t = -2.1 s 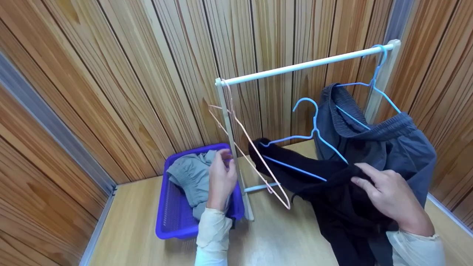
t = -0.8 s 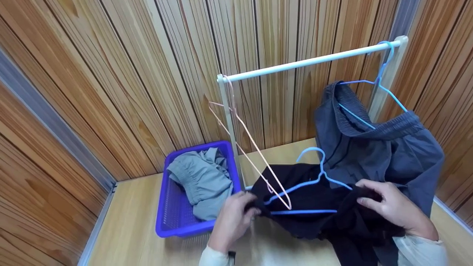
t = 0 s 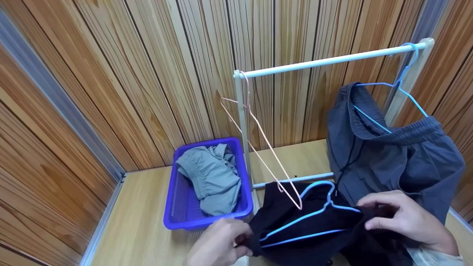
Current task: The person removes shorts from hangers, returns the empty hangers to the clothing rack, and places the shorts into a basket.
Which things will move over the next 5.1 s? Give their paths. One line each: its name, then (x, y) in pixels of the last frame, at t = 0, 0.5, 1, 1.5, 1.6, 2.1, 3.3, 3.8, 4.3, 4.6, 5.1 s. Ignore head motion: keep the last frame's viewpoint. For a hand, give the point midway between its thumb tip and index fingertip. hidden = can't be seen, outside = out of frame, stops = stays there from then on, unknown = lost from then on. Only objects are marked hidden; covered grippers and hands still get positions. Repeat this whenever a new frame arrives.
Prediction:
black shorts: (336, 236) (313, 233) (302, 233) (295, 236) (294, 236) (288, 238) (293, 234) (297, 238) (294, 250) (269, 252) (257, 254)
light blue wire hanger: (319, 219) (293, 209) (286, 207) (279, 210) (278, 210) (271, 212) (260, 216) (261, 221) (242, 245) (210, 234) (192, 235)
left hand: (254, 248) (234, 226) (247, 214) (250, 209) (251, 208) (246, 206) (227, 213) (225, 225) (204, 242) (181, 235) (158, 233)
right hand: (366, 215) (340, 206) (322, 199) (314, 202) (313, 203) (307, 208) (352, 198) (365, 202) (374, 226) (353, 224) (344, 226)

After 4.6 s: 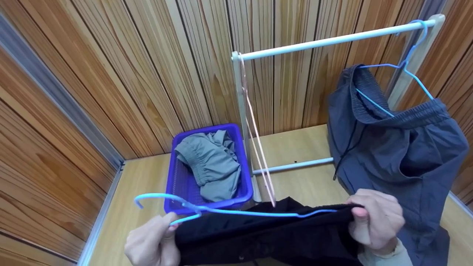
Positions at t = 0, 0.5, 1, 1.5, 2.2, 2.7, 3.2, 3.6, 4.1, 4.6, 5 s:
black shorts: (270, 236) (255, 238) (255, 239) (248, 247) (252, 242) stops
light blue wire hanger: (211, 220) (192, 221) (198, 210) (185, 214) (224, 211) (230, 205) (230, 205) (228, 204) (229, 204) (230, 205) (235, 205)
left hand: (181, 221) (158, 220) (169, 209) (162, 206) (200, 202) (207, 201) (208, 203) (208, 202) (208, 204) (211, 204) (211, 207)
right hand: (355, 209) (346, 210) (337, 206) (305, 214) (290, 199) (291, 202) (291, 196) (286, 197) (277, 205) (282, 206) (287, 204)

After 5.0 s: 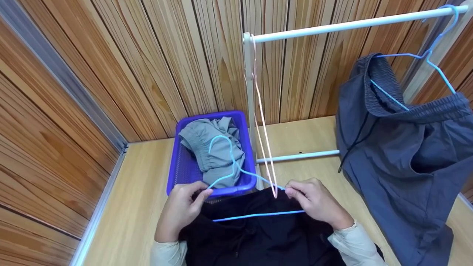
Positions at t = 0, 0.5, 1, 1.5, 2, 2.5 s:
light blue wire hanger: (239, 193) (248, 189) (245, 197) (238, 211) (238, 218) (281, 154)
left hand: (214, 194) (201, 203) (182, 208) (169, 208) (175, 177) (231, 144)
right hand: (291, 195) (300, 191) (300, 194) (300, 202) (302, 207) (335, 181)

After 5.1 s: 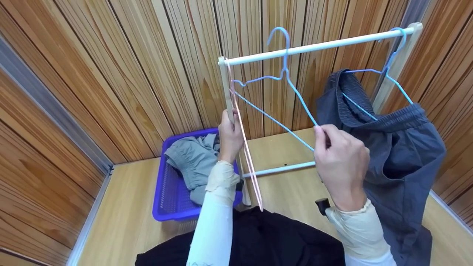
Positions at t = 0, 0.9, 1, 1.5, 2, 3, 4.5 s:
light blue wire hanger: (282, 100) (251, 116) (247, 119) (248, 126) stops
left hand: (241, 113) (241, 115) (241, 114) (241, 115) (242, 115) (238, 122) (164, 178)
right hand: (321, 131) (274, 149) (271, 152) (270, 155) (283, 169) (283, 171) (236, 217)

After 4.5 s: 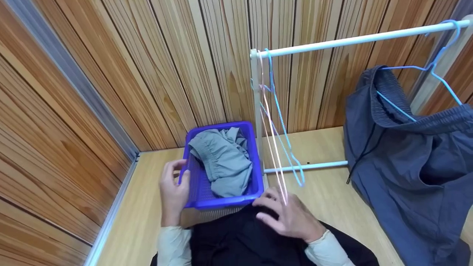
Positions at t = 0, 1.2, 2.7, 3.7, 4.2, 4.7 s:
black shorts: (255, 240) (274, 239) (281, 246) (271, 247) (256, 245) (248, 238)
left hand: (190, 167) (187, 183) stops
right hand: (258, 211) (232, 259) (252, 240) (261, 225) (267, 221) (261, 214)

